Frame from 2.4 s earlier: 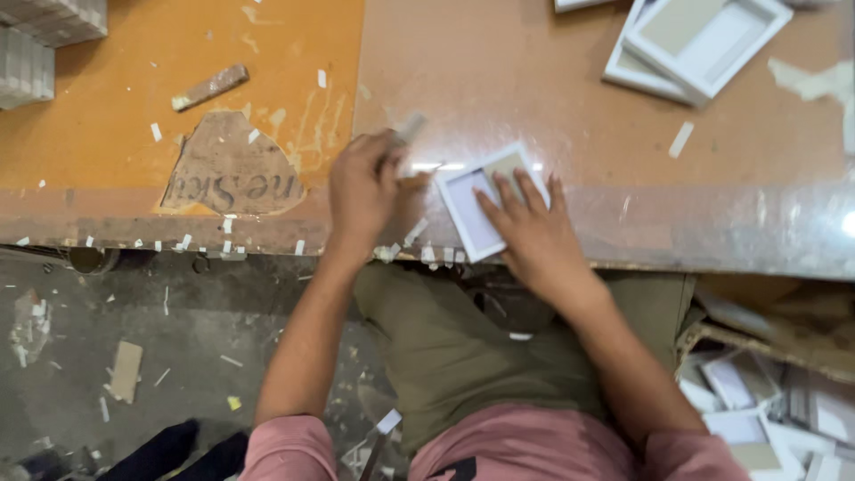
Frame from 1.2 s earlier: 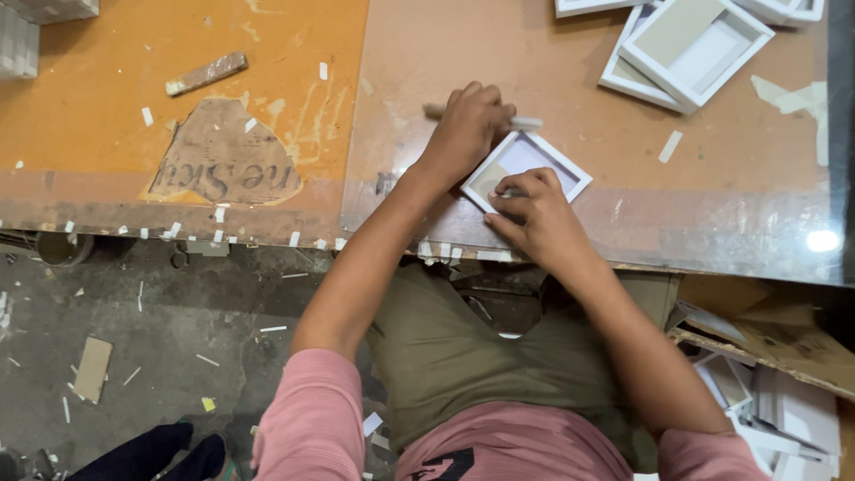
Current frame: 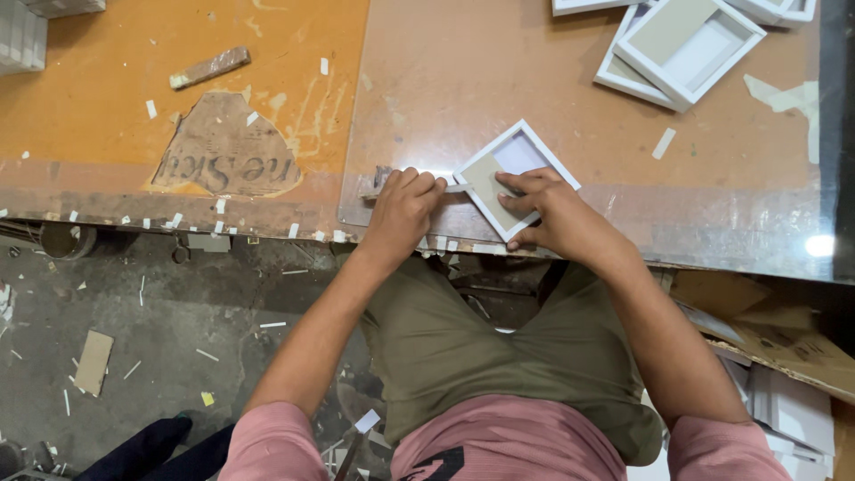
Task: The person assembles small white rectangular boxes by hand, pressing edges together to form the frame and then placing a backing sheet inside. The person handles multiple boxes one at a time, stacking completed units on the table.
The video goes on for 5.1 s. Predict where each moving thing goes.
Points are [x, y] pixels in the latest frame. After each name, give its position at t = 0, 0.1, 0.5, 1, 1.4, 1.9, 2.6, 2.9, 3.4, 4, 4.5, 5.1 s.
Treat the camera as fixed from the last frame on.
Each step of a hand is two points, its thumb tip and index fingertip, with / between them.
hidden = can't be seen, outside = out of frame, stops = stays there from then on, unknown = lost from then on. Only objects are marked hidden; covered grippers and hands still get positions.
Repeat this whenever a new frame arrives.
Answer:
flat creasing stick: [417, 192] [412, 192] [426, 201] [469, 237] [425, 221] [454, 170] [505, 181] [534, 277] [511, 273] [492, 245] [518, 233] [440, 104]
white cardboard box tray: [517, 180] [516, 182] [520, 184] [512, 179] [511, 204] [532, 189] [543, 203] [540, 210] hidden hidden hidden hidden
white cardboard box tray: [689, 40] [689, 40] [689, 40] [689, 40] [689, 40] [689, 40] [689, 40] [689, 40] [689, 40] [606, 127] [513, 178] [486, 188]
left hand: [433, 198]/[443, 184] [440, 193]/[447, 181] [449, 200]/[452, 185] [467, 244]/[473, 228] [428, 227]/[422, 213] [449, 186]/[445, 168] [529, 174]/[540, 150] [555, 291]/[567, 277] [510, 280]/[517, 268] [493, 254]/[497, 214] [513, 243]/[550, 200] [477, 97]/[479, 75]
right hand: [515, 251]/[497, 198] [515, 252]/[499, 200] [514, 251]/[501, 200] [504, 239]/[499, 193] [466, 255]/[478, 184] [558, 170]/[551, 186] [655, 125]/[552, 155] [627, 120]/[555, 160] outside [622, 181]/[612, 171] [529, 242]/[520, 239] [519, 244]/[510, 228]

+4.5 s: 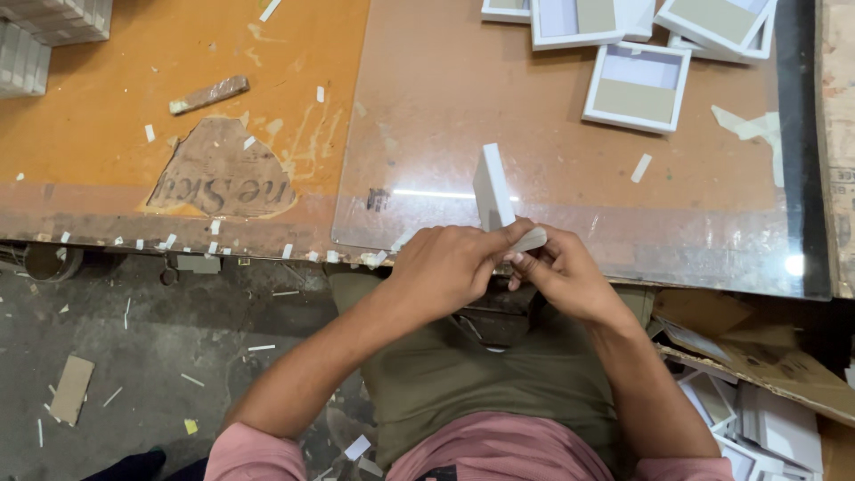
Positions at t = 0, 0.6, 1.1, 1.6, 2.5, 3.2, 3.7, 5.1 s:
flat creasing stick: [501, 250] [426, 128] [466, 206] [481, 222] [466, 200] [417, 118] [493, 266] [473, 169]
white cardboard box tray: [496, 198] [470, 207] [494, 204] [499, 204] [491, 242] [490, 215] [470, 213] [530, 187]
left hand: [497, 259]/[531, 219] [460, 122]/[463, 102] [471, 201]/[484, 162] [508, 233]/[490, 210] [498, 226]/[475, 189] [438, 126]/[430, 110] [513, 287]/[506, 233] [490, 180]/[487, 183]
right hand: [512, 259]/[504, 255] [503, 261]/[493, 245] [496, 248]/[501, 222] [488, 270]/[502, 209] [490, 291]/[493, 220] [494, 251]/[494, 218] [496, 295]/[488, 256] [529, 248]/[573, 169]

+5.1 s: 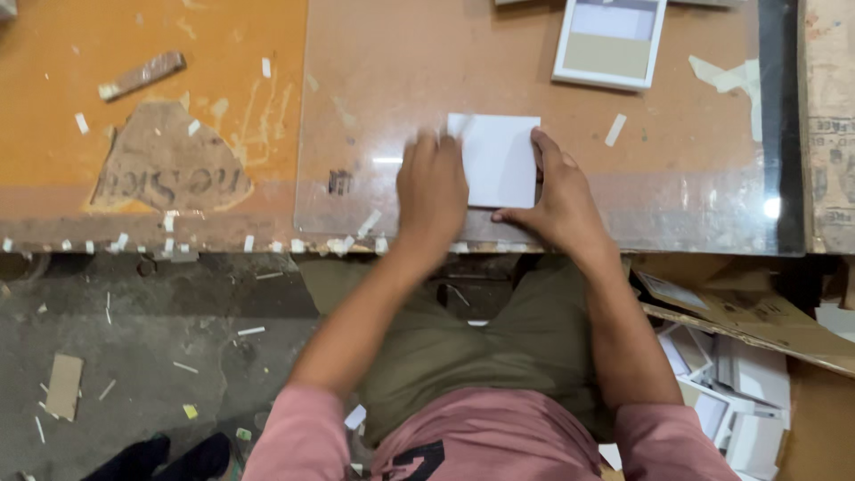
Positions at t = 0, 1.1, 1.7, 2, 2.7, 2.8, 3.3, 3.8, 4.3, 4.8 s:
flat creasing stick: [438, 144] [390, 204] [382, 218] [380, 219] [449, 141] [474, 165] [468, 221] [474, 211] [477, 245] [430, 153]
white cardboard box tray: [494, 162] [483, 175] hidden hidden hidden hidden hidden hidden hidden hidden
white cardboard box tray: [609, 40] [609, 40] [609, 40] [597, 78] [488, 206] [475, 182] [469, 199] [491, 192] [465, 194] [448, 230]
left hand: [456, 154]/[454, 158] [417, 221]/[422, 209] [412, 215]/[406, 204] [410, 217]/[405, 206] [449, 142]/[449, 121] [470, 177]/[471, 151] [470, 222]/[480, 197] [464, 228]/[476, 195] [474, 252]/[482, 231] [428, 152]/[432, 138]
right hand: [501, 224]/[543, 139] [497, 229]/[527, 152] [609, 204]/[641, 160] [534, 116]/[580, 72] [495, 260]/[494, 201] [489, 243]/[489, 202] [490, 252]/[479, 204] [476, 254]/[479, 213] [466, 256]/[465, 234] [461, 284]/[456, 238]

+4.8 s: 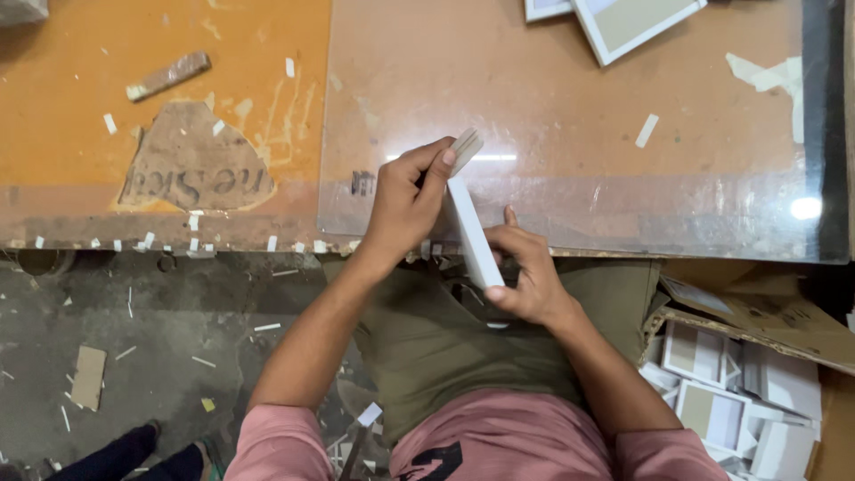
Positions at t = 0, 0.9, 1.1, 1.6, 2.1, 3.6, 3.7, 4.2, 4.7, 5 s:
flat creasing stick: [454, 158] [384, 211] [359, 153] [388, 159] [415, 242] [411, 269] [416, 244] [443, 159] [474, 130] [415, 165]
white cardboard box tray: [474, 234] [450, 224] [444, 212] [441, 211] [460, 208] [504, 190] [498, 208] [561, 230] [434, 191] [439, 199]
left hand: [452, 157]/[456, 143] [420, 187]/[417, 182] [376, 130]/[367, 127] [399, 146]/[390, 131] [423, 250]/[422, 228] [433, 259]/[433, 244] [417, 246]/[418, 225] [453, 155]/[453, 132] [508, 129]/[507, 116] [453, 141]/[455, 135]
right hand: [485, 288]/[479, 242] [476, 256]/[466, 235] [466, 261]/[466, 241] [473, 256]/[467, 233] [515, 243]/[496, 215] [449, 224]/[474, 174] [459, 253]/[469, 192] [645, 241]/[578, 206] [453, 263]/[541, 178] [413, 249]/[491, 177]

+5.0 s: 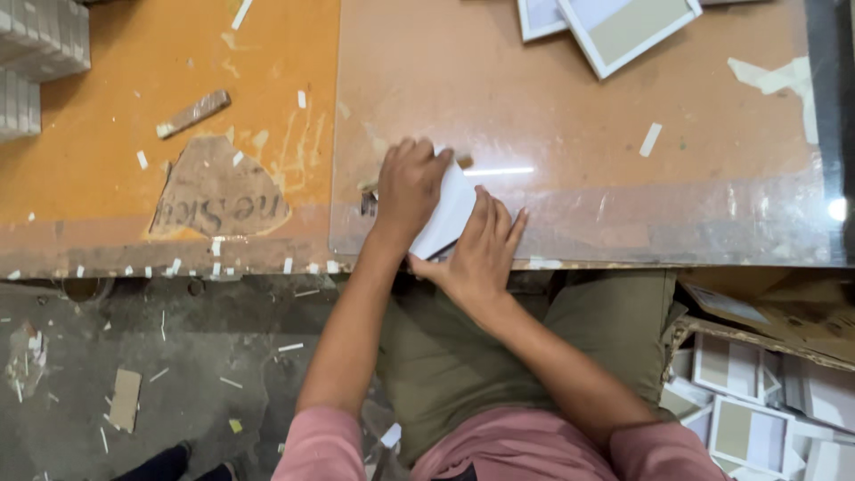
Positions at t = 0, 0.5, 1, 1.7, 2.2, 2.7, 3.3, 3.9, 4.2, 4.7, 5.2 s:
flat creasing stick: [412, 175] [408, 263] [435, 196] [333, 249] [340, 241] [371, 228] [397, 169] [465, 244] [430, 156] [441, 215] [455, 256]
white cardboard box tray: [437, 207] [431, 202] [430, 204] [655, 306] hidden hidden hidden hidden hidden hidden hidden
white cardboard box tray: [628, 20] [628, 20] [628, 20] [628, 20] [628, 20] [511, 188] [482, 218] [466, 204] [465, 215] [453, 237] [433, 227]
left hand: [447, 150]/[449, 144] [410, 259]/[415, 247] [460, 184]/[468, 174] [357, 254]/[365, 240] [366, 239]/[367, 227] [376, 231]/[369, 213] [432, 152]/[434, 145] [470, 255]/[476, 225] [444, 158]/[447, 145] [454, 221]/[445, 175] [465, 258]/[459, 230]
right hand: [414, 258]/[486, 183] [419, 267]/[481, 190] [420, 257]/[484, 193] [648, 377]/[748, 293] [547, 159]/[574, 118] [516, 183]/[514, 189] [478, 208]/[478, 220] [465, 255]/[469, 240] [472, 255]/[482, 247] [466, 280]/[466, 257] [478, 266]/[460, 240]

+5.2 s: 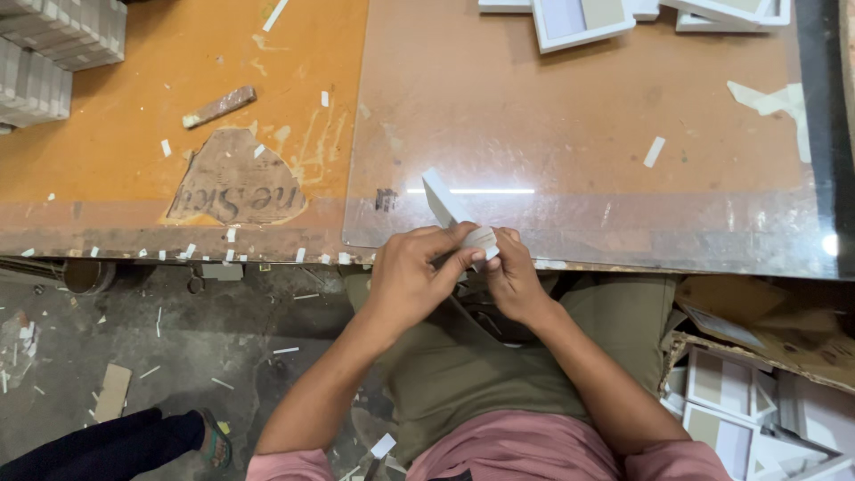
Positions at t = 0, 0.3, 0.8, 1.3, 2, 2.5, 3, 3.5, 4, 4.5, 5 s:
flat creasing stick: [468, 249] [420, 251] [447, 262] [374, 235] [338, 219] [370, 221] [403, 202] [393, 186] stops
white cardboard box tray: [450, 214] [444, 222] [420, 217] [425, 245] [417, 213] [449, 216] [467, 200] [446, 202] [440, 200] [446, 181] [444, 176]
left hand: [477, 250]/[472, 224] [448, 227]/[449, 221] [444, 269]/[447, 245] [411, 262]/[407, 206] [389, 210]/[377, 197] [428, 212]/[407, 206] [448, 196]/[433, 182] [431, 196]/[417, 174] [427, 200]/[409, 168] [431, 206]/[413, 165] [431, 210]/[413, 168]
right hand: [488, 261]/[469, 239] [481, 259]/[467, 256] [454, 281]/[461, 268] [456, 284]/[465, 271] [498, 198]/[463, 206] [534, 199]/[496, 206] [530, 199]/[502, 202] [501, 219]/[483, 207] [492, 216]/[477, 195] [496, 215]/[484, 184] [495, 211]/[487, 196]

